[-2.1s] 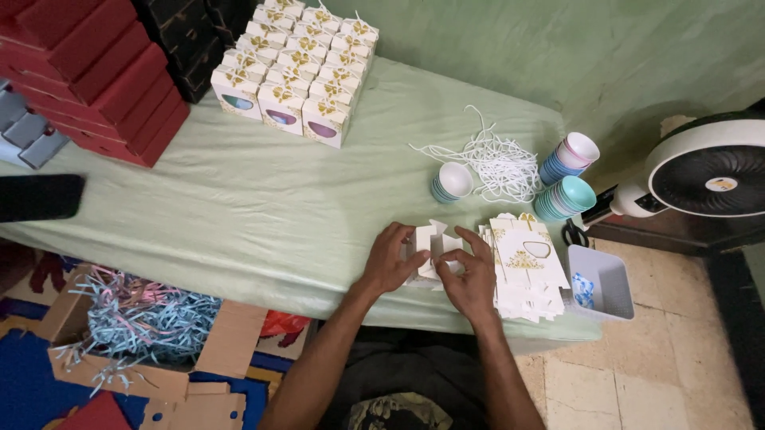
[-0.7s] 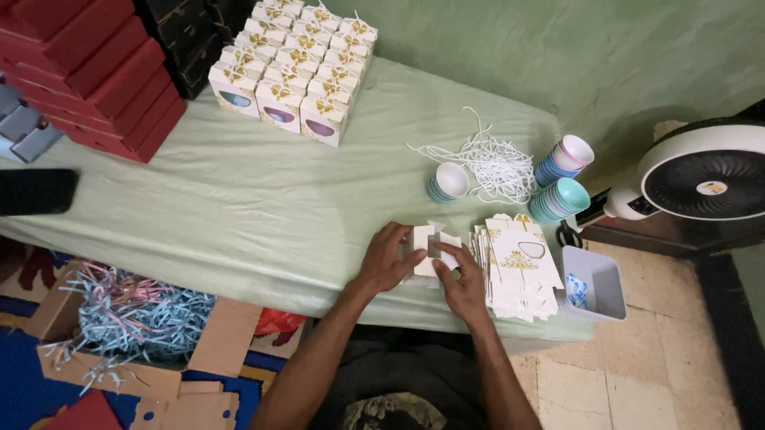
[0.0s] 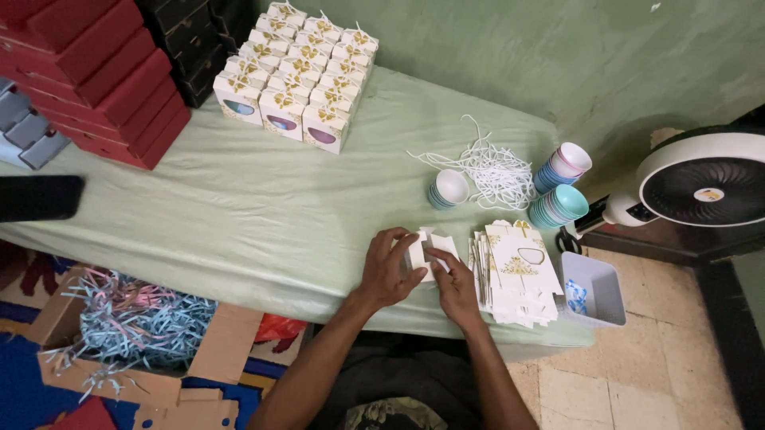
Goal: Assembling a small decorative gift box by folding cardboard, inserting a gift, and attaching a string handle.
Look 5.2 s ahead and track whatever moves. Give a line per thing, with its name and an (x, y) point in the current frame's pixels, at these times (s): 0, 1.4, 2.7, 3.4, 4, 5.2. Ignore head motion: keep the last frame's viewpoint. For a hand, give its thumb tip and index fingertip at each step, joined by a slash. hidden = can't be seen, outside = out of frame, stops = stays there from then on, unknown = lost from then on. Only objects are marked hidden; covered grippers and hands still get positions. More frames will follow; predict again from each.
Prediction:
left hand: (428, 270)/(418, 234) (423, 265)/(432, 246) (419, 262)/(430, 254) (419, 261)/(426, 254) (419, 261)/(424, 254) (410, 247)/(407, 230)
right hand: (435, 261)/(425, 248) (429, 226)/(425, 232) (426, 243)/(427, 219) (424, 244)/(426, 231) (428, 242)/(428, 231) (446, 225)/(440, 218)

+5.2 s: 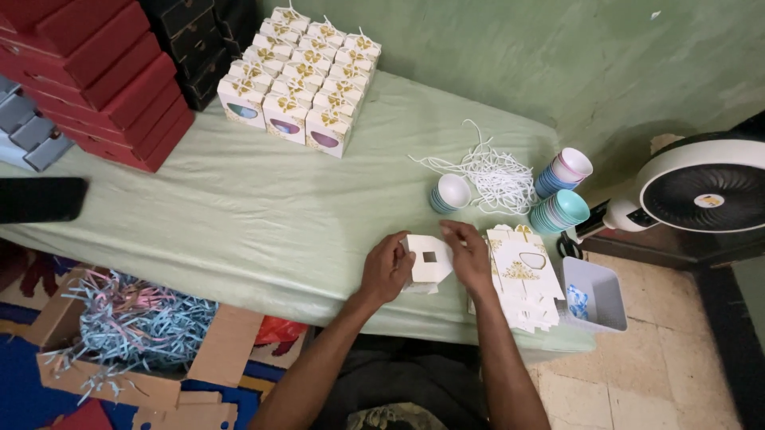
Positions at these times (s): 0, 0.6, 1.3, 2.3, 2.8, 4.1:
left hand: (411, 250)/(408, 234) (410, 250)/(406, 234) (412, 255)/(407, 235) (439, 295)/(422, 238) stops
right hand: (447, 229)/(441, 222) (431, 250)/(429, 238) (416, 258)/(422, 239) (422, 266)/(426, 244) (421, 264)/(426, 242) (430, 258)/(428, 242)

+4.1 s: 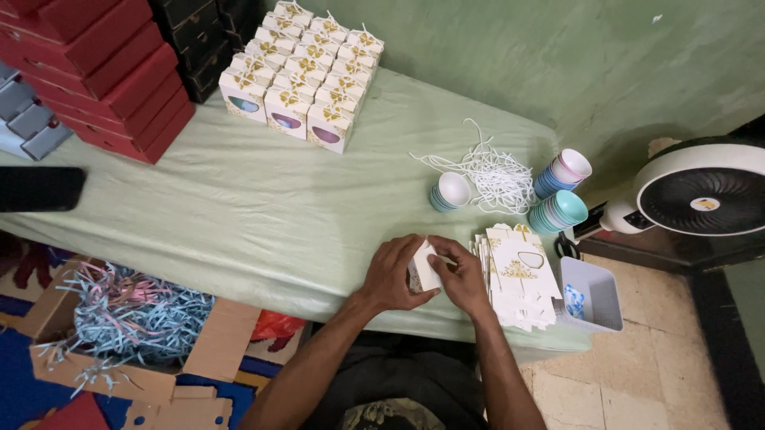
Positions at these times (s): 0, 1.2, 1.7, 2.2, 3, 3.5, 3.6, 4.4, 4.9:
white and gold cardboard gift box: (423, 266) (425, 264) (425, 263) (421, 262) (418, 262) (404, 255) (402, 255) (438, 250) (432, 245)
left hand: (437, 293)/(425, 237) (437, 290)/(424, 235) (435, 289)/(424, 235) (436, 287)/(426, 231) (410, 253)/(412, 225) (377, 234)/(380, 218) (375, 234)/(378, 220) (393, 246)/(397, 228) (412, 253)/(418, 238)
right hand: (432, 255)/(429, 240) (432, 251)/(433, 234) (431, 248)/(431, 231) (426, 270)/(435, 237) (424, 258)/(425, 239) (453, 275)/(447, 252) (434, 269)/(444, 250) (427, 257)/(467, 219) (414, 268)/(431, 225)

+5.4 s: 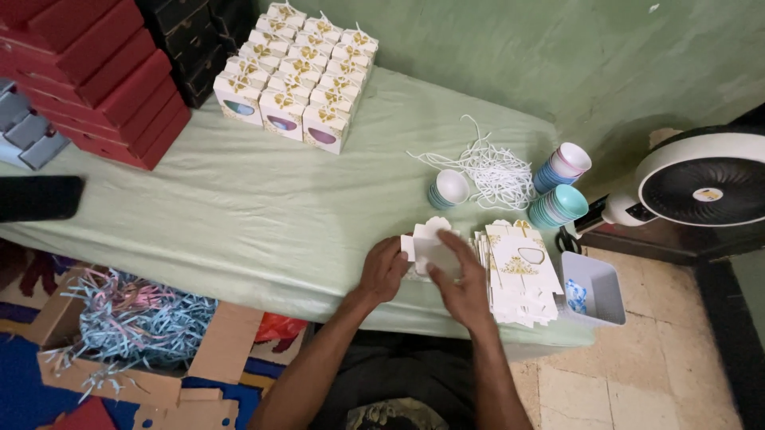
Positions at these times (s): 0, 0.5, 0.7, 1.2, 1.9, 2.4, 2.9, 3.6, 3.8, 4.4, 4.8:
small white bowl: (452, 186) (452, 186) (452, 186) (452, 186) (452, 188) (456, 188) (459, 185) (479, 219) (468, 224) (434, 246) (424, 247)
left hand: (404, 245)/(417, 249) (404, 253)/(400, 222) (413, 257)/(402, 224) (411, 251)/(402, 230) stops
right hand: (428, 267)/(435, 234) (424, 270)/(431, 246) (412, 271)/(421, 246) (460, 217)/(470, 199) (439, 199)/(464, 175) (442, 199)/(466, 174) (445, 198)/(470, 175) (494, 215)/(494, 196) (479, 227)/(483, 199) (445, 271)/(440, 224) (442, 260)/(439, 229)

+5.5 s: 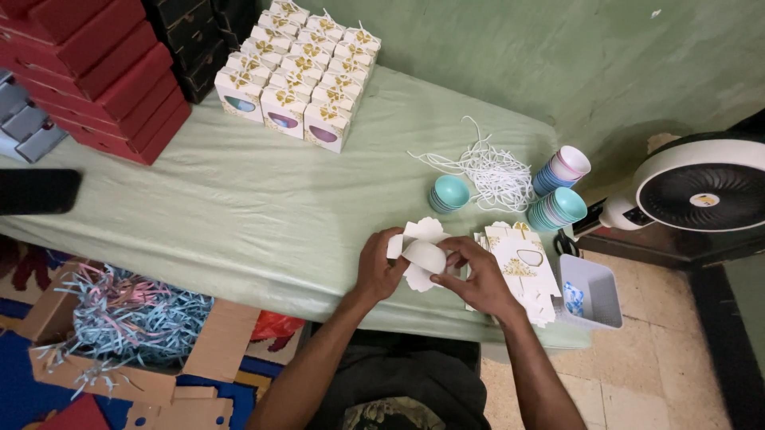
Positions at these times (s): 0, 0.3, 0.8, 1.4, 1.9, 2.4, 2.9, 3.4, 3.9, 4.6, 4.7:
white and gold cardboard gift box: (422, 254) (423, 254) (425, 255) (428, 257) (419, 254) (393, 249) (338, 268) (333, 270) (337, 279) (423, 252) (429, 252)
small white bowl: (424, 256) (426, 254) (426, 254) (425, 258) (470, 235) stops
small blue and white packet: hidden hidden hidden hidden hidden hidden hidden (477, 215) (493, 221) (533, 242) (523, 243)
left hand: (408, 252)/(402, 232) (409, 253)/(402, 231) (413, 259)/(404, 233) (418, 261)/(406, 234) (407, 259)/(397, 234) (381, 256)/(364, 235) (324, 276)/(306, 259) (321, 280)/(304, 264) (325, 289)/(308, 271) (407, 251)/(397, 231) (411, 250)/(402, 227)
right hand: (434, 276)/(438, 244) (436, 273)/(438, 244) (438, 273)/(438, 251) (441, 265)/(439, 256) (603, 292)/(605, 285) (579, 239)/(585, 228) (501, 216)/(492, 202) (483, 225)/(474, 208) (488, 224)/(483, 216) (541, 247)/(548, 235) (530, 248)/(538, 236)

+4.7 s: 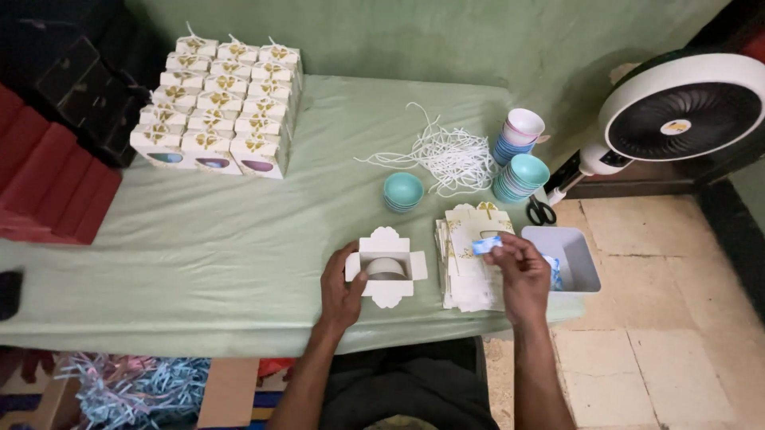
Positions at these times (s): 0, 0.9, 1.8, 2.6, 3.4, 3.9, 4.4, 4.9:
white and gold cardboard gift box: (385, 268) (402, 261) (404, 261) (403, 259) (401, 261) stops
small blue and white packet: (486, 245) (403, 269) hidden hidden hidden hidden hidden hidden
white string piece: hidden hidden hidden hidden (467, 189) (498, 189) (489, 325) (465, 346)
left hand: (363, 269)/(355, 242) (384, 263)/(371, 234) (384, 261)/(372, 235) (381, 258)/(372, 234) (380, 257)/(372, 235) (380, 258)/(366, 232) (400, 330)/(396, 290) (423, 340)/(423, 305)
right hand: (494, 250)/(502, 235) (420, 271)/(414, 266) (457, 268)/(454, 262) (459, 243)/(454, 236) (468, 200)/(466, 196) (507, 173)/(502, 171) (494, 317)/(494, 318) (473, 345)/(468, 351)

